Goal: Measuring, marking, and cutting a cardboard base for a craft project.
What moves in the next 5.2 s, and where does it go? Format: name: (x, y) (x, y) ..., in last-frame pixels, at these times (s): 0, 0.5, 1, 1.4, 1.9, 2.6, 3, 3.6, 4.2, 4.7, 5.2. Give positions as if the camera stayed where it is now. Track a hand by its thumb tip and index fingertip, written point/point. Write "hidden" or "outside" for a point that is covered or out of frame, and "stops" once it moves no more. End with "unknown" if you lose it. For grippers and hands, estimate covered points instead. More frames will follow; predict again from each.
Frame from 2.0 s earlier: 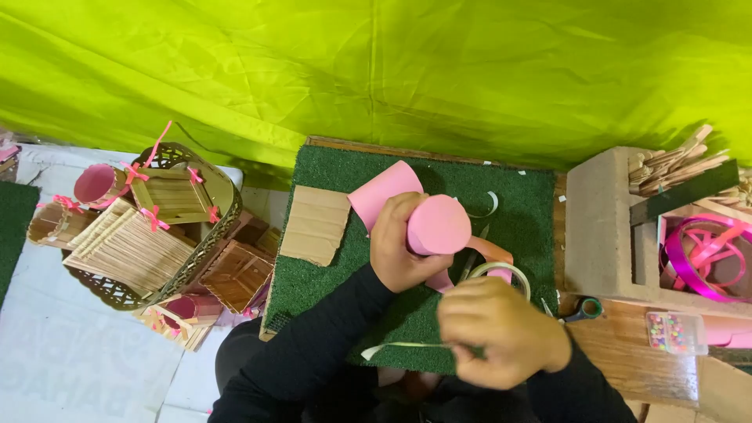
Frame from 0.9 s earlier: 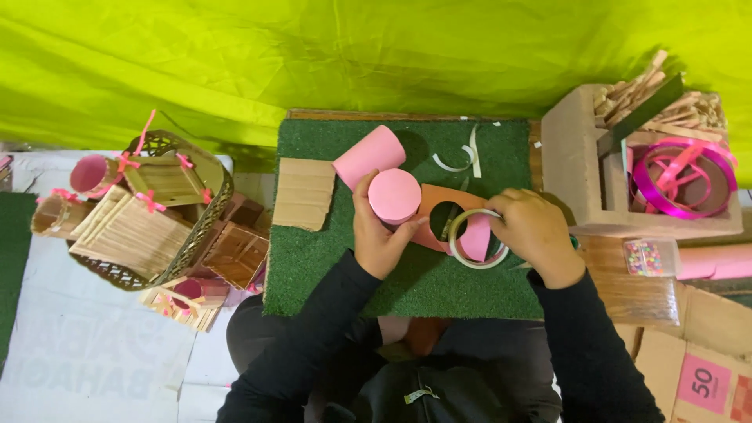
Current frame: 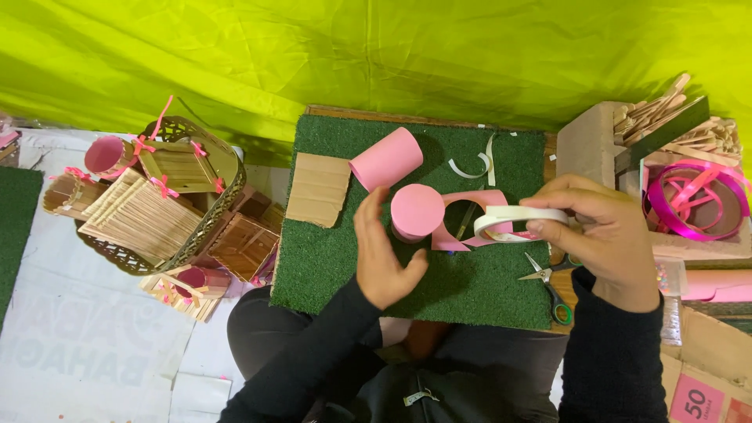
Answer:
pink paper-covered gray tube: (416, 214) (416, 214) (416, 214) (416, 214) (416, 214) (416, 214) (416, 214) (428, 211) (439, 204) stops
roll of white double-sided tape: (521, 223) (487, 235) (508, 221) (483, 216) (473, 216) (466, 227) (468, 228) (475, 228) (480, 221) (483, 224) (486, 226)
left hand: (419, 252)/(383, 193) (437, 229)/(441, 233) (408, 202)/(404, 207) (390, 193)/(388, 194) (385, 198)/(387, 195) (393, 205)/(395, 199) (398, 205)/(397, 195) (401, 210)/(401, 199) (447, 233)/(457, 193) (443, 235)/(450, 213) (443, 229)/(451, 214)
right hand: (530, 226)/(524, 200) (490, 230)/(469, 217) (492, 235)/(475, 206) (465, 219)/(456, 206) (459, 219)/(447, 201) (472, 226)/(441, 212) (473, 230)/(444, 214) (478, 229)/(450, 213) (467, 224)/(450, 207) (461, 223)/(450, 221) (468, 233)/(466, 216)

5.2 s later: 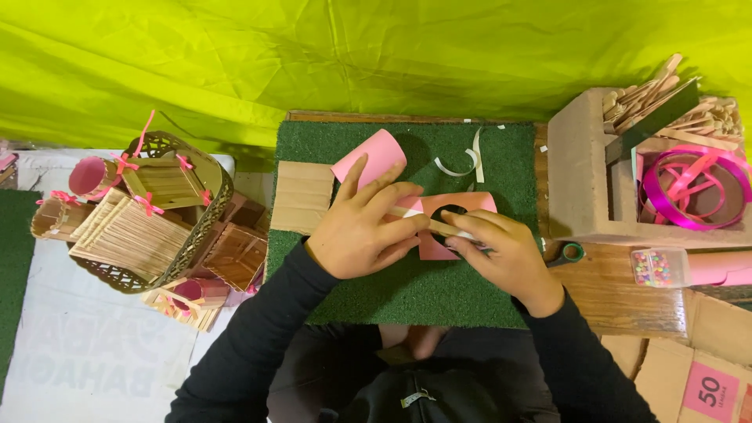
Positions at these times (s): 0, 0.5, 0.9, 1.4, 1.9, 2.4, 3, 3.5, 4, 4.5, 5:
pink paper-covered gray tube: (408, 211) (403, 209) (411, 211) (409, 211) (412, 218) (415, 217) (404, 209) (402, 221) (425, 217) (418, 207) (407, 204)
roll of white double-sided tape: (461, 234) (459, 235) (459, 235) (459, 235) (459, 235) (459, 235) (443, 231) (470, 256) (447, 279) stops
scissors with black and green handles: (564, 255) (564, 255) (551, 274) (554, 279) (551, 302) (452, 281) (453, 265) (533, 262) (482, 312) (481, 310) (480, 323)
left hand: (422, 235)/(429, 220) (419, 233)/(429, 220) (411, 227)/(421, 223) (416, 225)/(424, 215) (410, 240)/(424, 215) (414, 229)/(429, 211) (409, 226)/(424, 207) (436, 294)/(430, 277) (411, 243)/(392, 222) (418, 232)/(395, 192) (411, 227)/(366, 192)
right hand: (450, 237)/(446, 220) (541, 254)/(538, 236) (547, 297)/(545, 262) (562, 314)/(548, 263) (528, 325)/(525, 289) (456, 307)/(401, 287) (423, 259)/(447, 236) (464, 274)/(502, 252) (434, 314)/(463, 290) stops

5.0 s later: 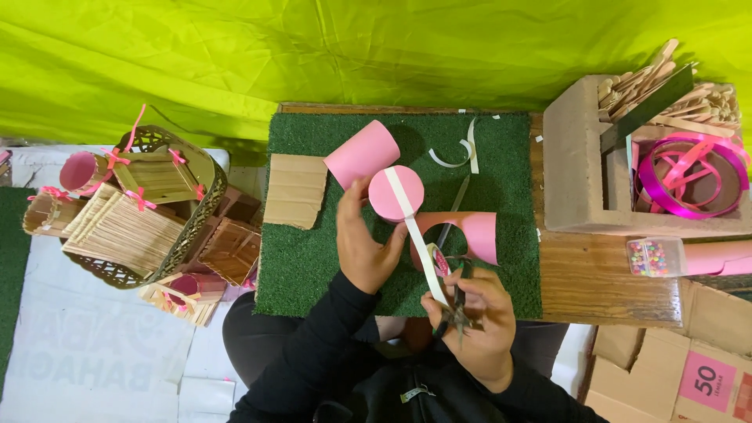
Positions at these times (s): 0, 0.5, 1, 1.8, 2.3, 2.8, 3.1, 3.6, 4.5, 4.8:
pink paper-covered gray tube: (396, 195) (441, 124) stops
roll of white double-sided tape: (438, 275) (433, 267) (427, 270) (428, 270) (426, 270) (427, 276) (423, 278) (421, 261) (428, 249) (423, 266)
scissors with black and green handles: (456, 311) (424, 289) (465, 246) (438, 224) (436, 227) (437, 232) (459, 250) (493, 201) (487, 231) (487, 231)
left hand: (403, 219)/(357, 184) (421, 247)/(408, 237) (425, 249)/(408, 223) (432, 256)/(411, 220) (427, 254)/(406, 222) (428, 264)/(397, 207) (418, 266)/(410, 233) (401, 253)/(396, 226) (410, 245)/(390, 206) (414, 245)/(402, 211)
right hand: (427, 309)/(458, 280) (420, 300)/(445, 264) (492, 269)/(487, 238) (480, 241)/(465, 224) (479, 246)/(462, 227) (481, 251)/(470, 231) (502, 272)/(474, 243) (525, 232)/(531, 205) (415, 274)/(423, 268) (425, 288)/(432, 287)

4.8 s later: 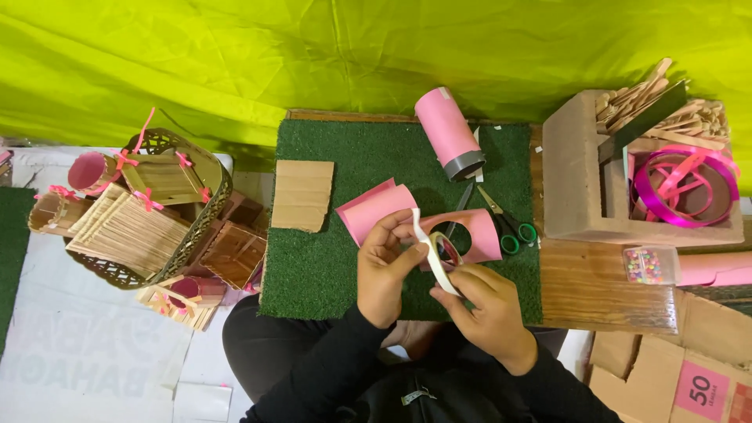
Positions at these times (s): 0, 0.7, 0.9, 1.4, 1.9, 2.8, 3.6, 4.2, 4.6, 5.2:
pink paper-covered gray tube: (449, 133) (449, 133) (449, 133) (449, 133) (453, 126) (462, 166) (447, 270) (433, 248) (448, 225) (433, 252)
roll of white double-sided tape: (443, 261) (555, 203) (532, 182) (491, 203) stops
curled pink paper sheet: (374, 208) (395, 203) (393, 200) (365, 137) (364, 138) (322, 165) stops
left hand: (424, 246)/(412, 214) (405, 241)/(398, 183) (385, 224)/(387, 182) (365, 163)/(354, 122) (381, 170)/(351, 109) (423, 224)/(417, 133) (424, 297)/(444, 204) (400, 218)/(409, 195) (367, 211)/(351, 183) (450, 296)/(441, 227)
right hand: (435, 289)/(442, 288) (496, 220)/(521, 221) (488, 198)/(513, 199) (441, 148)/(475, 111) (448, 160)/(481, 95) (452, 198)/(500, 139) (484, 302)/(442, 267) (515, 244)/(443, 217) (456, 237)/(478, 173) (423, 224)/(428, 211)

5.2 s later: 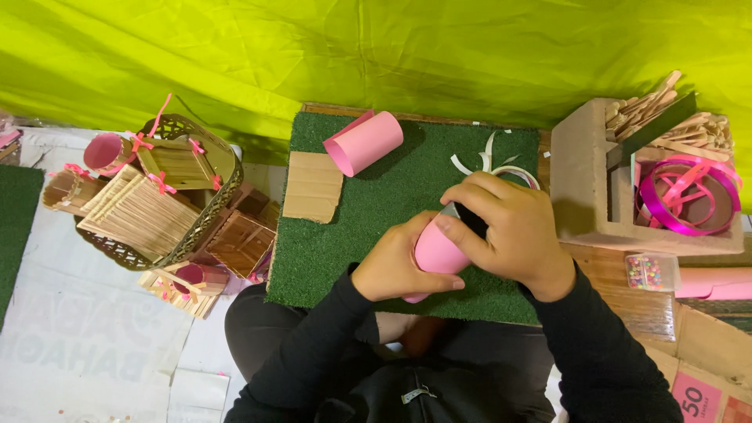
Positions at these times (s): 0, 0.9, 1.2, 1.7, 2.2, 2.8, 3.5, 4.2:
pink paper-covered gray tube: (444, 244) (440, 229) (394, 170) (409, 191) (407, 194) (441, 207) (444, 155) (443, 154)
left hand: (459, 288)/(452, 222) (461, 260)/(447, 205) (392, 150)/(411, 151) (403, 167)/(425, 172) (393, 168)/(425, 174) (439, 211)/(422, 178) (316, 198)/(299, 186) (315, 190)/(302, 173)
right hand: (438, 215)/(443, 204) (474, 218)/(448, 152) (428, 248)/(459, 188) (407, 245)/(451, 211) (443, 219)/(441, 200) (435, 251)/(444, 184) (415, 180)/(463, 133) (470, 214)/(499, 171)

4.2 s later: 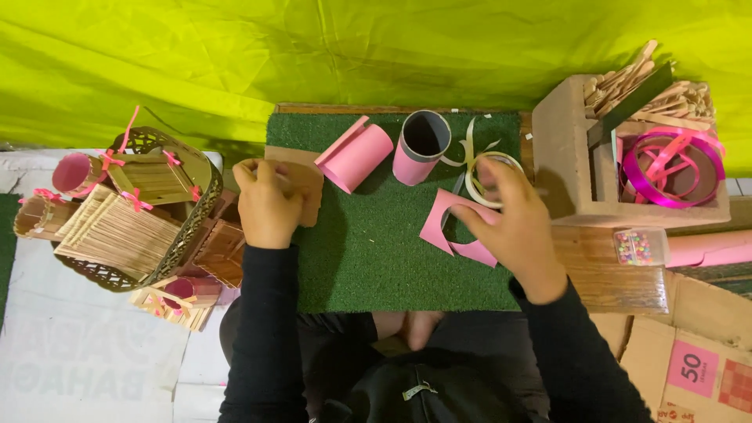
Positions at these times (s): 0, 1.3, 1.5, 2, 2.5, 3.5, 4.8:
pink paper-covered gray tube: (419, 148) (425, 115) (401, 144) (390, 160) (421, 135) (393, 227) (415, 238)
small brown cardboard piece: (296, 184) (371, 204) (376, 205) (376, 207) (378, 208) (356, 201) (356, 201)
left hand: (295, 195)/(280, 178) (350, 199)/(344, 172) (348, 194)/(351, 173) (352, 198)/(347, 169) (357, 198)/(358, 174) (413, 250)/(392, 206) (440, 266)/(398, 230)
right hand: (452, 207)/(478, 161) (418, 136)/(441, 61) (397, 162)/(410, 86) (384, 177)/(393, 109) (451, 114)/(452, 103) (439, 232)/(450, 213) (490, 223)/(480, 238)

